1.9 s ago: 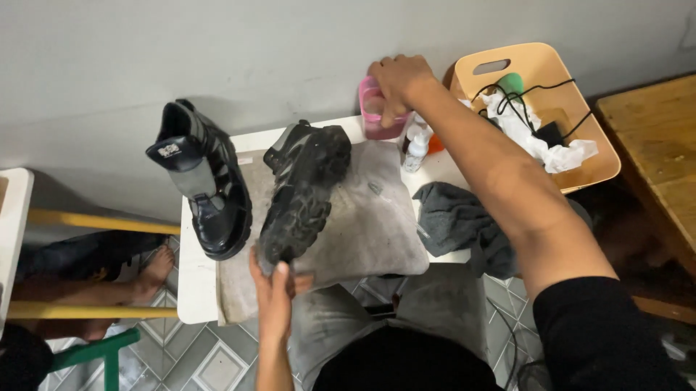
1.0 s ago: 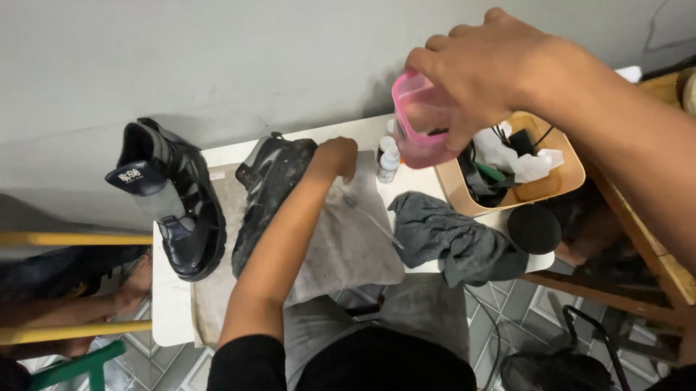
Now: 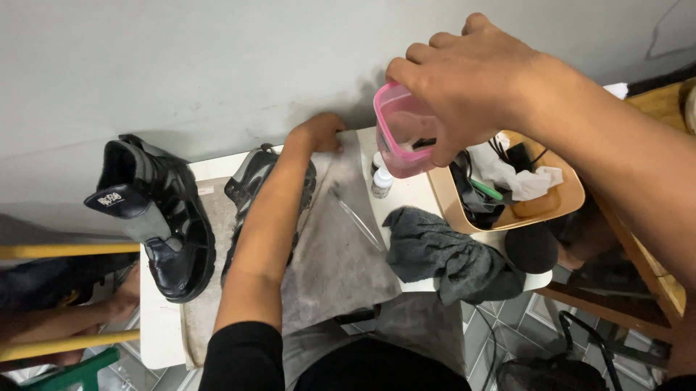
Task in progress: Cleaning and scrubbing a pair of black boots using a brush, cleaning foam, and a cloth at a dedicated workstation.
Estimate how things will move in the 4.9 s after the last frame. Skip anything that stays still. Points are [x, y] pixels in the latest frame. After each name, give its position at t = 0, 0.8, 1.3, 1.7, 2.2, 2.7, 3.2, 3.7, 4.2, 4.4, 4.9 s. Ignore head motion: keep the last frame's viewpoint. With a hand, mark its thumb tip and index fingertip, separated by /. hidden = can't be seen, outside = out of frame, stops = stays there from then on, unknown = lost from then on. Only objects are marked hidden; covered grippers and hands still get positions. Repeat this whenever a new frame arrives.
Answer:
shiny black boot with tongue logo: [158, 219] [158, 219] [158, 219] [158, 219] [158, 219] [158, 219] [158, 219] [158, 219] [149, 217] [104, 233] [22, 354]
pink plastic container with pink brush: [408, 130] [345, 122] [327, 134] [330, 143] [326, 156] [333, 157] stops
stained light grey towel: [326, 250] [310, 255] [311, 254] [308, 248] [303, 246] [290, 255] [290, 267] [280, 277] [259, 316] [259, 316] [275, 278]
left hand: [338, 149]/[342, 146] [219, 196]/[216, 178] [211, 183]/[218, 181] [209, 167]/[210, 166] [205, 162]/[206, 165] [234, 348]/[214, 311] [192, 354]/[198, 340] [165, 299]/[119, 285] [181, 235]/[75, 231] [144, 253]/[33, 266] [75, 371]/outside
right hand: [413, 168]/[413, 92] [364, 157]/[343, 84] [347, 159]/[325, 96] [349, 159]/[329, 112] [343, 170]/[327, 132] [351, 328]/[348, 287] [376, 304]/[358, 302] [346, 320]/[345, 304] [275, 274]/[276, 261] [214, 221]/[219, 213] [193, 192]/[193, 192]

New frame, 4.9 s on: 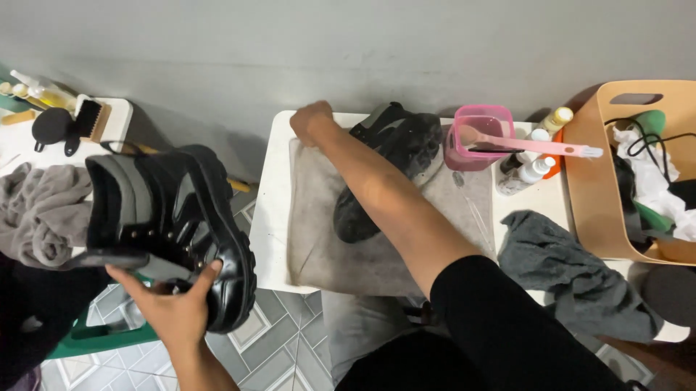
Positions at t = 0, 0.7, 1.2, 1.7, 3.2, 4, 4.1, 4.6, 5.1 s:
dusty black boot: [391, 157] [377, 179] [388, 186] [376, 187] [383, 180] [386, 178] [385, 178] [380, 170] [376, 171]
shiny black boot with tongue logo: [174, 230] [220, 218] [289, 146] [293, 150] stops
stained light grey towel: [375, 239] [403, 221] stops
small white spray bottle: [524, 176] [524, 176] hidden hidden [553, 211] [495, 218] [485, 212] [463, 199] [496, 183]
left hand: [212, 260]/[107, 269] [247, 251]/[154, 239] [301, 179]/[231, 135] [301, 197]/[237, 171] [363, 254]/[327, 219] [375, 252]/[335, 223] [376, 252]/[336, 223] [368, 244]/[332, 222] [361, 243]/[329, 226]
right hand: [313, 138]/[310, 139] [353, 153]/[363, 128] [386, 154]/[383, 138] [385, 153]/[382, 140] [527, 213]/[555, 193] [482, 220]/[514, 174] [470, 215]/[500, 171] [453, 207]/[461, 173] [482, 189]/[506, 155]

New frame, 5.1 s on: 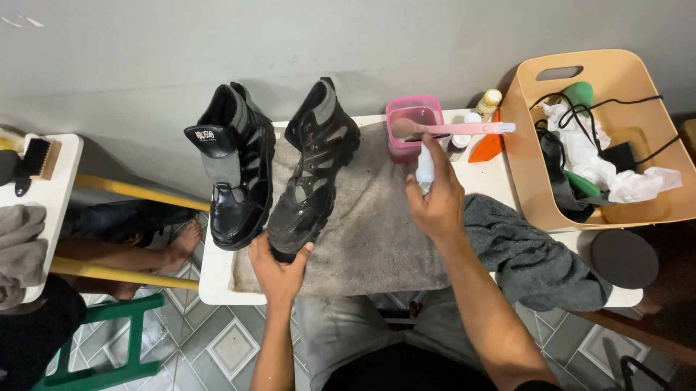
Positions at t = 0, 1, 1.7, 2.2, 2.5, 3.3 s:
small white spray bottle: [425, 171] [402, 205] [451, 174] [489, 179] [482, 172] [482, 166]
right hand: [412, 178]/[425, 142] [393, 217]/[393, 186] [437, 186]/[463, 150] [473, 185]/[520, 149] [465, 176]/[505, 137] [439, 216]/[434, 201]

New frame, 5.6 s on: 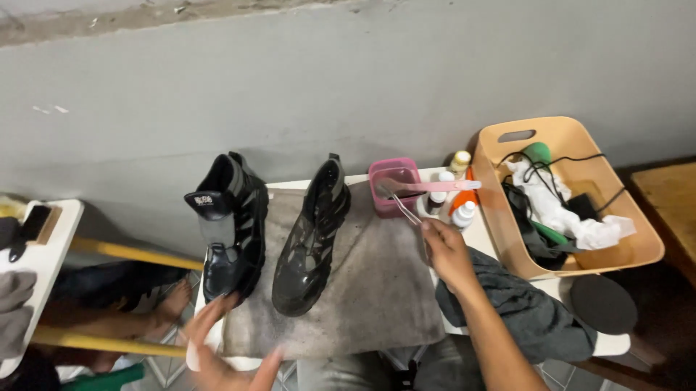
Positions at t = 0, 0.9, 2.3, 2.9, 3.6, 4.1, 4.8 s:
dusty black boot: [311, 239] [303, 224] [362, 267] [374, 266] [373, 267] [371, 263] [369, 258]
clear toothbrush: [405, 209] [394, 222] [444, 262] [407, 281] [394, 290] [386, 294] [398, 284]
left hand: [289, 329]/[230, 289] [293, 291]/[238, 276] [291, 323]/[275, 276] [304, 307]/[298, 276] [301, 308]/[301, 289] [300, 303]/[301, 288] [297, 295]/[300, 292]
right hand: [426, 224]/[412, 223] [420, 235]/[405, 235] [474, 284]/[464, 275] [438, 303]/[432, 292] [430, 309]/[422, 299] [423, 311]/[415, 301] [430, 306]/[425, 295]

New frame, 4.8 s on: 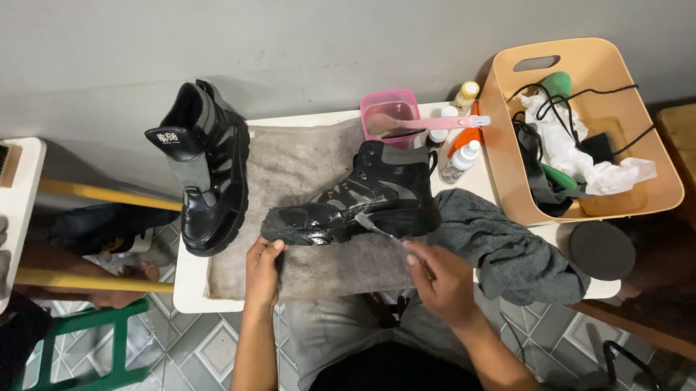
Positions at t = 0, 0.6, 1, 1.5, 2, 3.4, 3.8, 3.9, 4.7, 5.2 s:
clear toothbrush: [384, 231] [419, 215] [385, 226] [378, 225] [384, 224] [381, 222] [377, 225] [409, 179] [403, 124] [418, 105]
left hand: [280, 242]/[284, 239] [281, 242]/[285, 237] [284, 243]/[288, 237] [285, 241]/[290, 231] [285, 242]/[288, 229] [289, 253]/[290, 235] stops
right hand: [417, 254]/[412, 242] [433, 246]/[429, 236] [418, 240]/[413, 232] [413, 239]/[408, 231] [413, 243]/[407, 236] [405, 238]/[400, 228] [406, 233]/[400, 224] [433, 193]/[433, 189] [414, 114]/[421, 109] [447, 123]/[441, 113]

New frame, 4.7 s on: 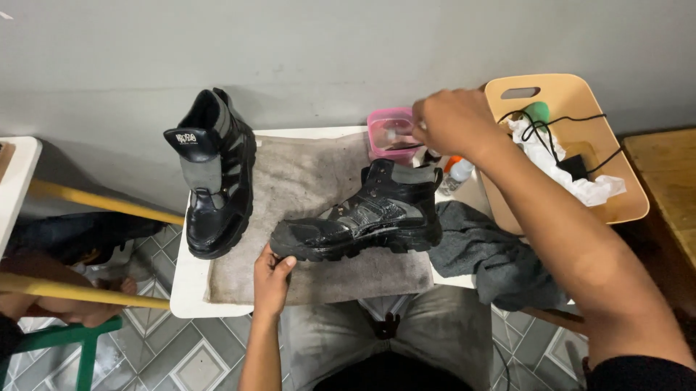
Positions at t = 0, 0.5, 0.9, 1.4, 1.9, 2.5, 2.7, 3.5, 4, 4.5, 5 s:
clear toothbrush: [405, 136] [423, 117] [390, 198] [370, 216] [365, 231] [389, 213] [377, 218] [369, 214] [383, 209] [393, 209] [409, 194]
right hand: [416, 127]/[421, 123] [448, 133]/[442, 124] [414, 220]/[405, 210] [400, 230]/[394, 225] [400, 241]/[393, 236] [410, 241]/[403, 232] [404, 238]/[396, 230] [388, 236]/[380, 228] [405, 231]/[398, 222] [414, 235]/[407, 225] [427, 219]/[419, 211]

